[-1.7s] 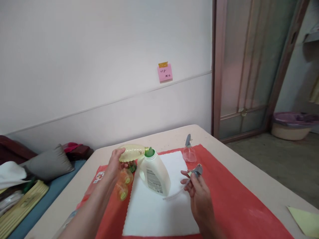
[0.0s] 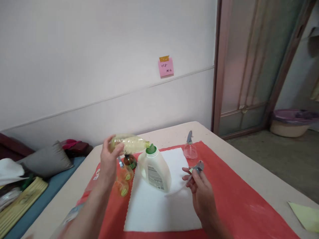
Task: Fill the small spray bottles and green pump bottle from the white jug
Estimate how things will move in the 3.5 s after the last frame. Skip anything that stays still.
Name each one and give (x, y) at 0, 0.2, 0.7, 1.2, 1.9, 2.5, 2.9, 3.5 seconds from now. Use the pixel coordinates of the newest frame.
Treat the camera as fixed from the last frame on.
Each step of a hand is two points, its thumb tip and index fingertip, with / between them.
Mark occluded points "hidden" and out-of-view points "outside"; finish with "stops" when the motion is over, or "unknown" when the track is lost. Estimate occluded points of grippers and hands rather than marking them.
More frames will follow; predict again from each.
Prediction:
yellow translucent spray bottle: (130, 145) (132, 172) (151, 194) (153, 196) (154, 201) (158, 201) (158, 196) (161, 195)
grey trigger spray head with tube: (198, 167) (203, 165) (201, 164) (192, 167) (176, 175) (179, 174) (178, 175) (180, 173)
left hand: (124, 143)/(116, 136) (129, 181)/(121, 175) (146, 201)/(140, 190) (148, 204)/(141, 190) (154, 215)/(142, 196) (152, 214)/(145, 190) (163, 218)/(156, 199) (156, 215)/(153, 190)
right hand: (193, 168)/(189, 168) (197, 166)/(194, 166) (198, 165)/(196, 165) (187, 169)/(185, 168) (170, 179)/(168, 176) (174, 177)/(173, 177) (174, 177)/(171, 178) (175, 175)/(173, 176)

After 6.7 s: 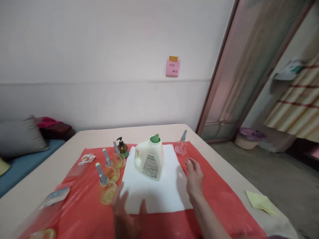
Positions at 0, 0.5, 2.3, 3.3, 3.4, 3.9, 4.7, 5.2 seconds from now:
pink translucent spray bottle: (181, 147) (180, 148) (155, 201) (132, 141) (133, 140) (139, 132) (150, 123) (153, 123)
grey trigger spray head with tube: (184, 135) (184, 136) (214, 155) (195, 162) (195, 162) (196, 162) (198, 161) (200, 161)
left hand: (138, 195)/(125, 189) (148, 195)/(148, 180) (146, 187)/(160, 194) (127, 137)/(131, 135) (128, 134)/(132, 134) (136, 124)/(134, 126) (155, 119)/(149, 110) (159, 120)/(152, 109)
right hand: (190, 160)/(189, 159) (181, 136)/(183, 137) (212, 159)/(204, 157) (190, 159)/(185, 163) (190, 159)/(186, 163) (191, 160)/(186, 163) (192, 159)/(187, 162) (194, 157)/(188, 161)

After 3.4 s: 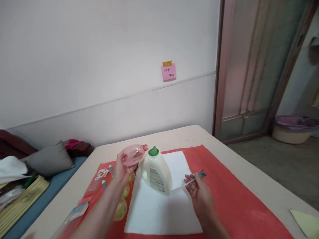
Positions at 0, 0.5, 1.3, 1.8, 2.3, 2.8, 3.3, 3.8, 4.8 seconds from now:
pink translucent spray bottle: (133, 155) (137, 147) (143, 138) (145, 138) (144, 135) (132, 153) (149, 193) (157, 201) (156, 203)
grey trigger spray head with tube: (201, 175) (202, 174) (204, 174) (207, 174) (207, 174) (204, 175) (200, 170) (192, 172) (167, 185)
left hand: (126, 151)/(131, 150) (131, 140)/(132, 141) (144, 134)/(141, 125) (148, 135)/(143, 124) (147, 133)/(142, 122) (125, 149)/(123, 147) (151, 205)/(140, 195) (156, 219)/(149, 192) (159, 214)/(149, 195)
right hand: (195, 171)/(192, 175) (196, 172)/(193, 175) (197, 171)/(194, 174) (197, 169)/(195, 173) (198, 170)/(194, 174) (196, 170)/(193, 174) (198, 170)/(196, 170) (194, 175)/(193, 172) (165, 189)/(168, 186)

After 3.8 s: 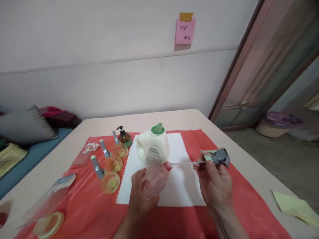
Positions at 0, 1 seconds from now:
grey trigger spray head with tube: (219, 157) (181, 167)
right hand: (208, 159)/(204, 155) (168, 170)/(169, 166)

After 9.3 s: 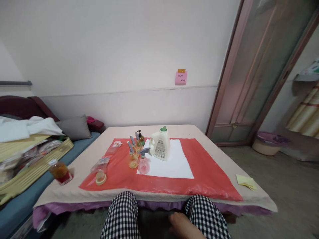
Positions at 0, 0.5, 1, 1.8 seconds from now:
right hand: (166, 228)/(167, 220) (167, 230)/(168, 220) (171, 228)/(168, 224) (181, 163)/(178, 185)

